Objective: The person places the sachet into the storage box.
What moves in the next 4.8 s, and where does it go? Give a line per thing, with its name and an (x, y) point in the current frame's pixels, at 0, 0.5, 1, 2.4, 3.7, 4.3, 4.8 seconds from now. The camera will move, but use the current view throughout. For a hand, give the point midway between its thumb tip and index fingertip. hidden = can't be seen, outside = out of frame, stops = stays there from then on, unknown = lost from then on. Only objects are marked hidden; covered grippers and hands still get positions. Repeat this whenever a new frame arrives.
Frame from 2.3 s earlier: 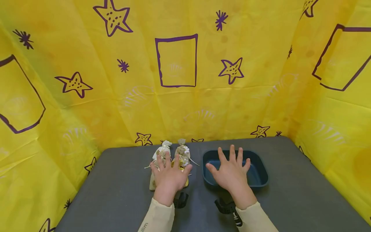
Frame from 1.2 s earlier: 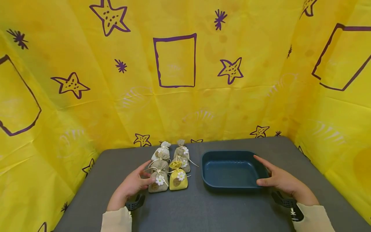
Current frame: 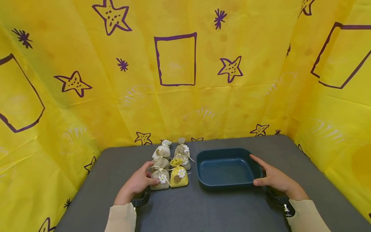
beige burlap sachet with white flower: (160, 177) (160, 178) (158, 177) (159, 160) (207, 151) (223, 156) (232, 158)
left hand: (155, 174) (155, 181) (155, 178) (154, 157) (203, 150) (219, 155) (228, 158)

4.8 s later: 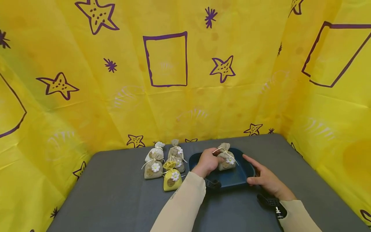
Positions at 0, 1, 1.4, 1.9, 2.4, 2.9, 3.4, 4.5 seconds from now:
left hand: (222, 159) (225, 158) (228, 157) (231, 156) (218, 156) (184, 158) (160, 160) (163, 172)

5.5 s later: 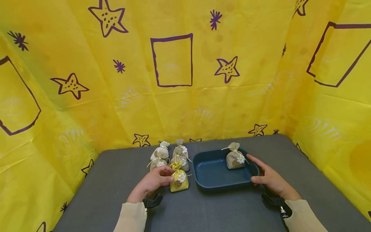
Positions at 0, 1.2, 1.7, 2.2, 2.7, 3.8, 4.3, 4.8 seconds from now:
yellow sachet with white flower: (179, 179) (181, 180) (182, 181) (181, 181) (180, 178) (179, 170) (183, 167) (200, 158)
left hand: (172, 178) (178, 181) (179, 181) (179, 181) (178, 179) (175, 170) (180, 166) (199, 157)

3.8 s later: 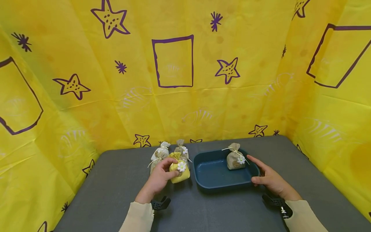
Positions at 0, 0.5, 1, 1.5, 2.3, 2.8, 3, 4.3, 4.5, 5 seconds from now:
yellow sachet with white flower: (180, 169) (184, 166) (201, 157) (214, 158) (218, 161) stops
left hand: (176, 170) (181, 165) (199, 156) (213, 158) (217, 161) (218, 162) (219, 162) (188, 167) (177, 166) (143, 161)

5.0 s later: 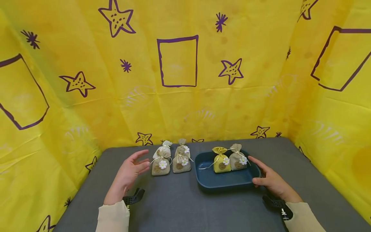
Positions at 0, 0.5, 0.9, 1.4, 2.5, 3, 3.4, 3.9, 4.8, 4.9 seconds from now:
beige burlap sachet with white flower: (161, 165) (161, 165) (161, 165) (162, 166) (164, 169) (164, 170) (160, 165) (169, 162) (206, 165) (206, 163)
left hand: (146, 158) (150, 162) (154, 164) (157, 166) (160, 170) (159, 170) (155, 166) (164, 163) (202, 163) (203, 162)

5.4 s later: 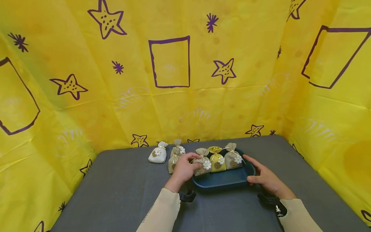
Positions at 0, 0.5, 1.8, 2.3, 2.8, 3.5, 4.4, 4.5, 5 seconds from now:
left hand: (200, 163) (200, 163) (181, 161) (167, 161) (171, 164) (174, 167) (175, 168) (175, 169) (171, 169)

